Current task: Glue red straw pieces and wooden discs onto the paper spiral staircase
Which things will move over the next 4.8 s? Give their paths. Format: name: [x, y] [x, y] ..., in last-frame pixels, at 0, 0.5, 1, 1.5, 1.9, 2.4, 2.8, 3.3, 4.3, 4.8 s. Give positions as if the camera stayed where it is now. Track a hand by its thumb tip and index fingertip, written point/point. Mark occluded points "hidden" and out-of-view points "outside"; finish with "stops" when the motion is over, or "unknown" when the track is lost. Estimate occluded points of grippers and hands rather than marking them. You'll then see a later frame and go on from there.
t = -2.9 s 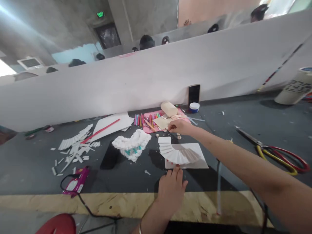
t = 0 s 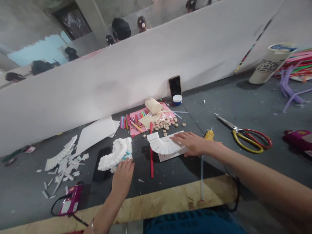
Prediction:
long red straw strip: [152, 151] [153, 142] [155, 143] [162, 172] [172, 170] [172, 149] [174, 158] [179, 154] [187, 148] [185, 149]
paper spiral staircase on a white base: [167, 146] [174, 143] [171, 143] stops
left hand: [127, 169]/[135, 165] [149, 158]/[149, 160] [152, 173]/[152, 173] [161, 171]/[164, 168] [166, 172]/[167, 175] [170, 161]/[171, 167] [172, 159]/[173, 166] [175, 163]/[175, 169] [177, 177]/[177, 177] [167, 176]/[166, 182]
right hand: [186, 154]/[171, 138] [189, 143]/[179, 127] [151, 169]/[150, 166] [178, 176]/[179, 179] [182, 167]/[178, 162] [171, 170]/[177, 161] [171, 162]/[174, 163] [172, 161]/[172, 159] [183, 145]/[178, 145] [187, 142]/[182, 144]

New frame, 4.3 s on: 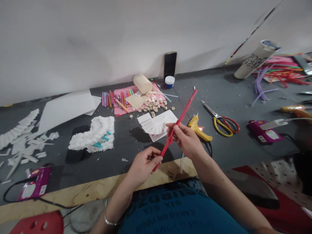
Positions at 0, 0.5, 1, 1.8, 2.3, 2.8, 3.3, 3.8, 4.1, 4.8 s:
long red straw strip: [175, 130] [173, 131] [171, 140] [151, 151] [156, 152] [159, 153] [154, 149] [166, 150] [171, 151] [174, 154]
left hand: [163, 156]/[162, 157] [152, 156]/[151, 162] [148, 151]/[150, 153] [141, 149]/[143, 153] [145, 148]/[147, 156] [148, 148]/[151, 155] [149, 144]/[150, 147] [136, 145]/[125, 131] [144, 156]/[147, 158] [151, 168]/[152, 172]
right hand: [173, 126]/[166, 127] [177, 124]/[171, 126] [169, 132]/[167, 136] [151, 151]/[149, 158] [149, 152]/[152, 157] [150, 150]/[155, 156] [152, 151]/[154, 158] unknown

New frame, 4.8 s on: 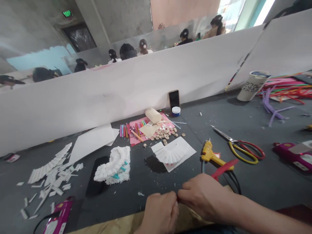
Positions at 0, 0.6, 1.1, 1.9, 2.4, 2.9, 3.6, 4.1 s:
long red straw strip: [195, 185] [204, 194] [169, 158] [143, 131] stops
short red straw piece: hidden hidden [143, 210] [142, 180] [165, 180] [166, 181] [166, 186] [170, 190]
left hand: [172, 202]/[174, 208] [181, 211]/[180, 222] [148, 203]/[151, 219] [142, 182]/[141, 181] [160, 187]/[160, 189] [162, 191]/[165, 191] [160, 197]/[163, 199] [167, 201]/[168, 210]
right hand: [189, 203]/[189, 204] [194, 210]/[195, 216] unknown

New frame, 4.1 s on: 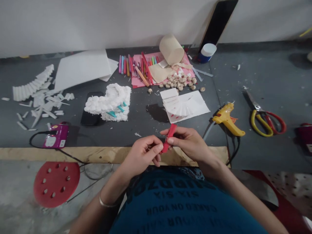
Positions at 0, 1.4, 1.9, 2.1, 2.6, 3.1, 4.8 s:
short red straw piece: [169, 138] [171, 142] [167, 136] [166, 137] [160, 136] [173, 123] [162, 126]
left hand: [163, 145]/[161, 152] [161, 147]/[160, 158] [164, 138]/[166, 139] [164, 138]/[165, 140] [158, 137]/[163, 141] [178, 135]/[174, 131] [165, 125]/[162, 125]
right hand: [165, 140]/[160, 134] [170, 143]/[171, 147] [164, 141]/[164, 144] [166, 139]/[166, 137] [164, 135]/[163, 140] [184, 126]/[186, 130] unknown

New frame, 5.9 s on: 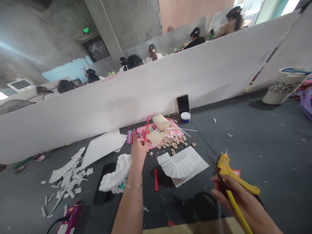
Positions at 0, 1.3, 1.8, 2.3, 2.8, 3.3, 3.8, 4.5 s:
long red straw strip: [147, 130] [169, 195] [166, 198] [161, 198] [153, 209] [157, 198] [159, 202] [162, 204]
scissors with yellow and red handles: [227, 189] [194, 188] [195, 190] [208, 224] [187, 213] [178, 216] [183, 222] [184, 221]
left hand: [146, 143]/[146, 144] [170, 202]/[172, 207] [169, 203]/[170, 197] [163, 201]/[167, 201] [148, 189]/[151, 190] [150, 196]/[152, 195] [153, 200]/[154, 198] [154, 200]/[156, 200]
right hand: [211, 189]/[213, 183] [172, 196]/[177, 184] [175, 199]/[177, 187] outside/[195, 217] [172, 225]/[175, 205] [167, 227]/[171, 207] [168, 233]/[180, 217] [172, 225]/[183, 224]

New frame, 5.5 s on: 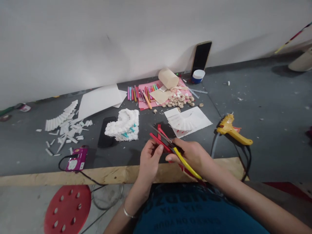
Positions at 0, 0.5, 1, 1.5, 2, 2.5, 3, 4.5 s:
long red straw strip: [167, 148] [146, 150] [158, 147] [171, 158] [173, 151] [160, 137] [158, 135] [181, 143]
paper spiral staircase on a white base: [188, 122] [188, 122] [188, 122] [185, 119] [186, 119] [181, 116] [185, 111] [187, 112]
scissors with yellow and red handles: [175, 150] [186, 158] [191, 122] [195, 99] [190, 107] [195, 110] [204, 123] [215, 145]
left hand: [161, 143]/[162, 143] [147, 139]/[150, 140] [162, 145]/[163, 147] [182, 154]/[182, 157] [186, 145]/[184, 146] [170, 134]/[171, 137] [159, 138]/[159, 142] [191, 131]/[186, 136]
right hand: [164, 154]/[173, 152] [177, 168]/[183, 159] unknown

